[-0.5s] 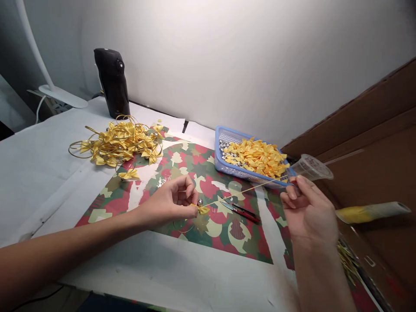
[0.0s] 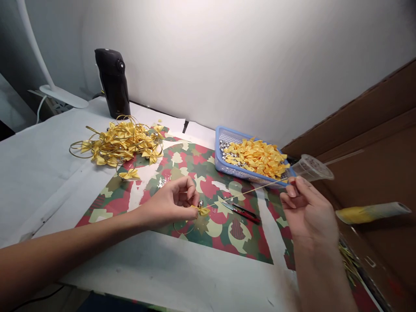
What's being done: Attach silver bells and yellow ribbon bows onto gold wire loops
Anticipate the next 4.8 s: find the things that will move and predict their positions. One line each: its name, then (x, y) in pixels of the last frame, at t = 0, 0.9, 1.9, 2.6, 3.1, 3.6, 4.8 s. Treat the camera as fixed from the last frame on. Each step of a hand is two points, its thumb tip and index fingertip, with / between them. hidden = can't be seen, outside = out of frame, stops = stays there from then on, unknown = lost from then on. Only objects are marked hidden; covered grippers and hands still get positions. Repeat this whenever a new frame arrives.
left hand: (196, 215)/(186, 198) (202, 220)/(191, 204) (196, 218)/(196, 212) (194, 212)/(194, 212) (192, 211)/(194, 213) (193, 213)/(195, 214) (197, 214)/(193, 204)
right hand: (294, 176)/(297, 182) (207, 227)/(201, 208) (201, 218)/(198, 226) (202, 215)/(199, 221) stops

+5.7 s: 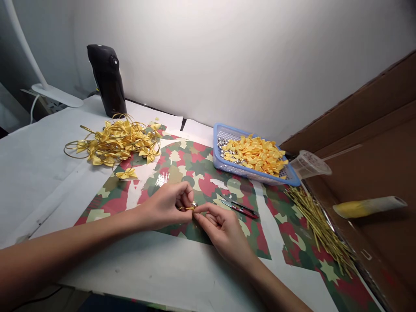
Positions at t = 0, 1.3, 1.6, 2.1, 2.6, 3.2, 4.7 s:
yellow ribbon bow with silver bell and gold loop: (191, 208) (190, 214) (194, 220) (209, 232) (209, 224) (209, 226) (205, 226)
black and red thread snips: (239, 207) (239, 207) (239, 207) (239, 207) (239, 207) (239, 207) (247, 212)
left hand: (192, 215)/(189, 205) (196, 220)/(198, 214) (190, 220)/(196, 217) (202, 226)/(208, 229) (203, 215)/(202, 219) (208, 215)/(216, 222) (204, 225)/(217, 219)
right hand: (196, 213)/(195, 222) (197, 218)/(198, 224) (202, 214)/(204, 219) (215, 204)/(212, 202) (216, 205)/(209, 201) (223, 193)/(218, 193) (254, 211)/(250, 213)

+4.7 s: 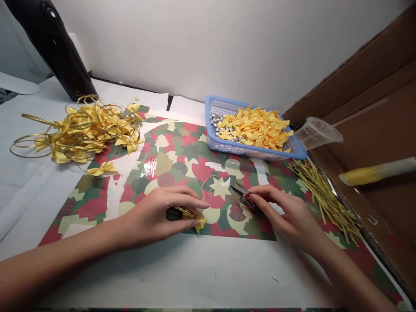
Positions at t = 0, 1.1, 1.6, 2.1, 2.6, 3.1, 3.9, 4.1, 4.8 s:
black and red thread snips: (246, 197) (231, 224) (217, 218) (210, 218) stops
right hand: (253, 195)/(249, 198) (231, 227)/(226, 227) (219, 216)/(209, 223) (214, 222)/(209, 224) (214, 226)/(208, 228) (213, 225)/(208, 229) (212, 224)/(208, 225) stops

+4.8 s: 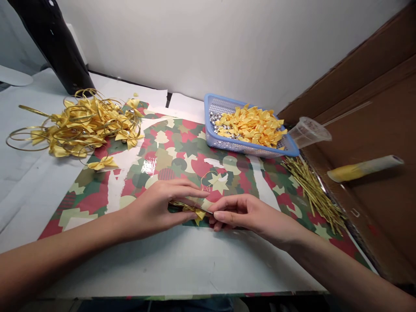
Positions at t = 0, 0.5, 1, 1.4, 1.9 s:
black and red thread snips: (208, 212) (208, 212) (209, 213) (215, 211) (253, 203)
left hand: (195, 213)/(210, 199) (194, 212)/(209, 197) (196, 214)/(209, 200) (195, 214)/(211, 199) (188, 218)/(209, 214)
right hand: (212, 214)/(208, 217) (213, 215)/(208, 218) (212, 216)/(210, 220) (220, 213)/(215, 215) (250, 203)/(242, 195)

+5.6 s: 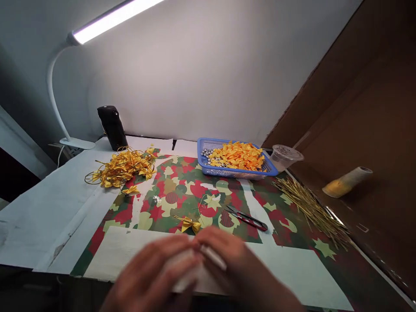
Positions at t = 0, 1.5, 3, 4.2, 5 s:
yellow ribbon bow with silver bell and gold loop: (190, 224) (197, 228) (196, 231) (197, 230) (198, 227)
right hand: (185, 251)/(180, 259) (202, 226)/(198, 230) (203, 229)/(202, 231) (199, 227)/(196, 225) (201, 225)/(204, 223)

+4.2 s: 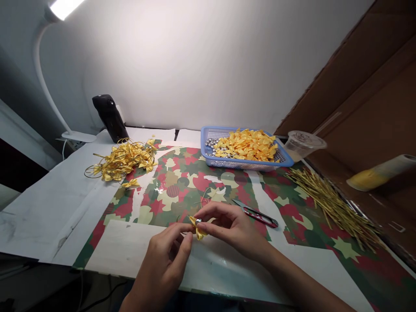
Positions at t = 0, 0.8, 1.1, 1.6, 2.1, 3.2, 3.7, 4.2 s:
yellow ribbon bow with silver bell and gold loop: (196, 228) (196, 224) (197, 227) (196, 230) (200, 233) (195, 219) (198, 222) (197, 218)
left hand: (194, 234)/(201, 234) (193, 224)/(200, 223) (194, 223)/(201, 230) (191, 225)/(197, 237) (194, 230)/(194, 246) (193, 227)/(195, 224) (195, 229)/(198, 231) (194, 223)/(197, 231)
right hand: (198, 225)/(195, 222) (199, 225)/(203, 221) (205, 214)/(200, 206) (207, 220)/(209, 230) (207, 223)/(211, 234) (198, 228)/(202, 225) (201, 231)/(203, 226) (200, 227)/(204, 223)

